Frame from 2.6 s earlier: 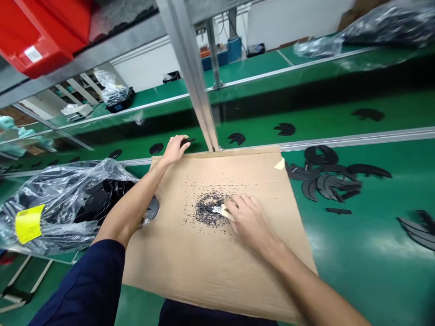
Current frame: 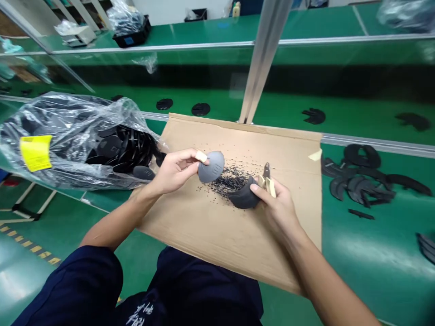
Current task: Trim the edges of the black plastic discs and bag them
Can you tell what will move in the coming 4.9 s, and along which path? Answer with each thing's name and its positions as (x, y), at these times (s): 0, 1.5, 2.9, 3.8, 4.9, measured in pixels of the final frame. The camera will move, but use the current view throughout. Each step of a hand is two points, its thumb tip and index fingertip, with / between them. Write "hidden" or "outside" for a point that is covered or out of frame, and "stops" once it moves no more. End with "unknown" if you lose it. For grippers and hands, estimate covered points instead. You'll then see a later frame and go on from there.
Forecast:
small cutters with yellow handles: (268, 181) (263, 190) (250, 202) (249, 202) (250, 195)
black crescent plastic piece: (245, 196) (236, 195) (230, 200) (225, 210) (228, 192)
black oval plastic disc: (211, 167) (233, 190) (227, 197) (223, 207) (225, 190)
left hand: (202, 162)/(206, 164) (234, 189)/(241, 172) (234, 198)/(236, 193) (233, 201)/(232, 201) (233, 194)/(237, 186)
right hand: (249, 183)/(253, 180) (243, 187)/(249, 188) (239, 198)/(237, 197) (233, 200)/(235, 199) (253, 189)/(246, 190)

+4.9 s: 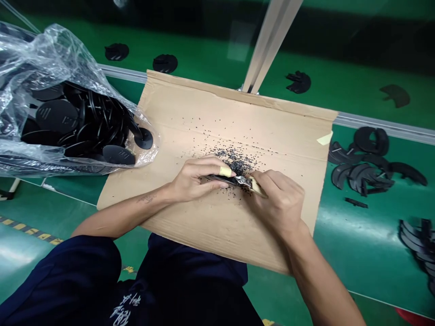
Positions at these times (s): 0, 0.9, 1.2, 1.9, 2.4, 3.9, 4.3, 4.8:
small cutters with yellow handles: (250, 184) (241, 198) (268, 190) (261, 184) (249, 186) (245, 182) (239, 188) (268, 185)
black crescent plastic piece: (224, 180) (225, 180) (218, 176) (227, 182) (230, 190) (210, 72) (194, 69) (194, 69)
black oval plastic disc: (222, 180) (224, 179) (216, 176) (226, 182) (229, 190) (210, 72) (194, 69) (194, 69)
black crescent plastic piece: (298, 82) (298, 82) (298, 82) (298, 82) (298, 82) (298, 82) (359, 66) (395, 119)
left hand: (231, 186)/(237, 176) (226, 177)/(233, 171) (224, 174)/(231, 172) (226, 179)/(233, 175) (228, 187)/(237, 182) (230, 61)/(224, 62) (298, 88)/(294, 89) (308, 108)/(313, 112)
right hand: (254, 177)/(246, 178) (243, 185)/(238, 185) (247, 185)/(246, 181) (255, 178)/(250, 176) (254, 175)/(248, 175) (253, 181)/(251, 179) (250, 186)/(246, 185) (279, 178)/(275, 165)

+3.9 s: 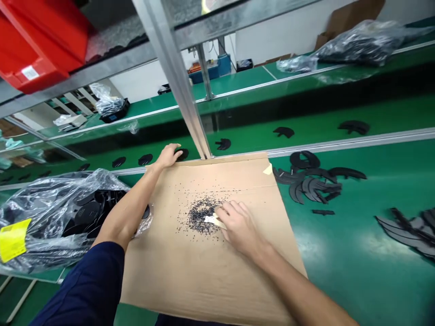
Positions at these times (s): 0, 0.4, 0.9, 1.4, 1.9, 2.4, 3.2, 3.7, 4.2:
small cutters with yellow handles: (215, 220) (212, 227) (222, 215) (218, 216) (220, 207) (216, 213) (216, 215) (218, 222) (212, 228)
black crescent plastic piece: (181, 154) (170, 156) stops
black oval plastic disc: (181, 154) (170, 156) stops
black crescent plastic piece: (224, 144) (226, 142) (235, 163) (210, 216) (214, 219) (209, 227) (208, 226) (204, 223) (201, 227)
black oval plastic disc: hidden hidden hidden hidden (161, 204) (200, 223) (198, 223) (195, 222) (191, 226)
left hand: (185, 149)/(183, 150) (225, 151)/(226, 151) (227, 161)/(234, 161) (144, 203)/(149, 206) (161, 203)/(160, 205) (199, 218)/(205, 209) (197, 217)/(200, 212) (196, 221)/(200, 212) (195, 226)/(198, 217)
right hand: (221, 218)/(217, 216) (222, 223)/(217, 223) (228, 208)/(219, 199) (204, 215)/(206, 212) (202, 209)/(214, 207) (199, 216)/(210, 217) (199, 217)/(208, 217) (203, 218)/(206, 217) (205, 223)/(200, 223)

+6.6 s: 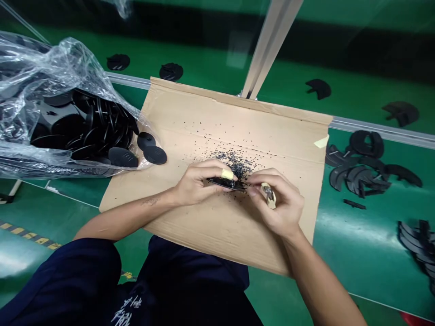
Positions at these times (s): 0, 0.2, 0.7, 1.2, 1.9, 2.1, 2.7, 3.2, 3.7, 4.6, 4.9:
small cutters with yellow handles: (268, 194) (253, 186) (250, 187) (255, 180) (246, 195) (246, 206) (253, 187) (252, 190) (254, 178) (245, 183) (253, 181)
black crescent plastic piece: (226, 183) (225, 183) (226, 186) (227, 187) (223, 181) (230, 181) (232, 188) (232, 189) (222, 160) (196, 75) (196, 75)
black oval plastic disc: (224, 183) (223, 183) (224, 186) (225, 187) (221, 181) (228, 181) (231, 188) (231, 189) (221, 159) (196, 75) (196, 75)
black crescent plastic piece: (319, 88) (319, 88) (319, 88) (319, 88) (319, 88) (319, 88) (319, 88) (319, 88) (319, 88) (319, 88) (397, 86)
left hand: (234, 189)/(238, 181) (232, 190)/(239, 178) (232, 190)/(240, 179) (235, 193)/(241, 182) (226, 177)/(231, 174) (223, 176)/(235, 172) (224, 183)/(236, 179) (227, 187)/(237, 182) (207, 145)/(220, 145) (301, 110)/(295, 109) (317, 94)/(313, 89)
right hand: (246, 186)/(245, 184) (251, 180)/(245, 177) (254, 179)/(246, 175) (261, 174)/(251, 175) (249, 183)/(244, 184) (245, 190)/(241, 190) (257, 178)/(248, 174) (257, 177)/(254, 179) (259, 176)/(255, 173) (258, 184)/(252, 183) (263, 182)/(260, 179)

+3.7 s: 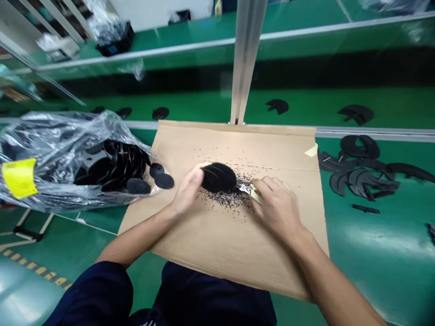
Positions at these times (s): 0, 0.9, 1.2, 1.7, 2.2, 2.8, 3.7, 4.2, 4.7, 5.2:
small cutters with yellow handles: (249, 191) (242, 197) (248, 194) (262, 198) (261, 186) (254, 195) (252, 193) (255, 193) (257, 196) (254, 206)
black crescent plastic piece: (220, 177) (191, 113) stops
black oval plastic disc: (218, 177) (191, 113) stops
black crescent plastic piece: (277, 106) (277, 106) (283, 111) (236, 180) (241, 184) (233, 198) (232, 198) (233, 196) (231, 194) (226, 197)
black oval plastic disc: (164, 181) hidden hidden hidden (166, 173) (228, 194) (222, 188) (229, 192) (228, 193) (222, 196)
left hand: (201, 167)/(213, 165) (279, 128)/(275, 128) (291, 114)/(287, 110) (229, 180)/(234, 180) (161, 173)/(165, 174) (234, 188)/(233, 179) (220, 180)/(218, 173) (228, 189)/(226, 178) (228, 192)/(228, 187) (233, 203)/(235, 189)
right hand: (253, 188)/(249, 187) (255, 197)/(249, 196) (258, 194)/(254, 191) (257, 192)/(251, 188) (239, 184)/(248, 182) (235, 194)/(240, 195) (233, 194)/(237, 194) (234, 193)/(240, 194) (235, 194)/(240, 190) (238, 200)/(236, 197)

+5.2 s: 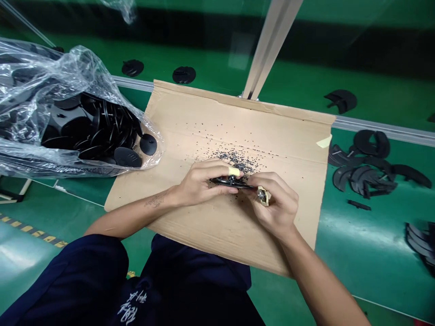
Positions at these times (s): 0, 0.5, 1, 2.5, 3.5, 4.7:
small cutters with yellow handles: (262, 196) (259, 198) (257, 197) (256, 187) (272, 188) (260, 181)
black crescent plastic piece: (231, 183) (232, 188) (231, 192) (226, 185) (231, 182) (238, 185)
black oval plastic disc: (229, 182) (230, 188) (229, 192) (224, 185) (229, 181) (236, 185)
left hand: (239, 190)/(244, 176) (232, 189)/(243, 182) (232, 189)/(239, 186) (237, 194)/(241, 183) (220, 177)/(238, 174) (229, 184)/(242, 177)
right hand: (244, 187)/(243, 184) (242, 190)/(241, 189) (241, 190)/(241, 191) (255, 181)/(246, 180) (258, 181)/(252, 177) (266, 177)/(256, 174)

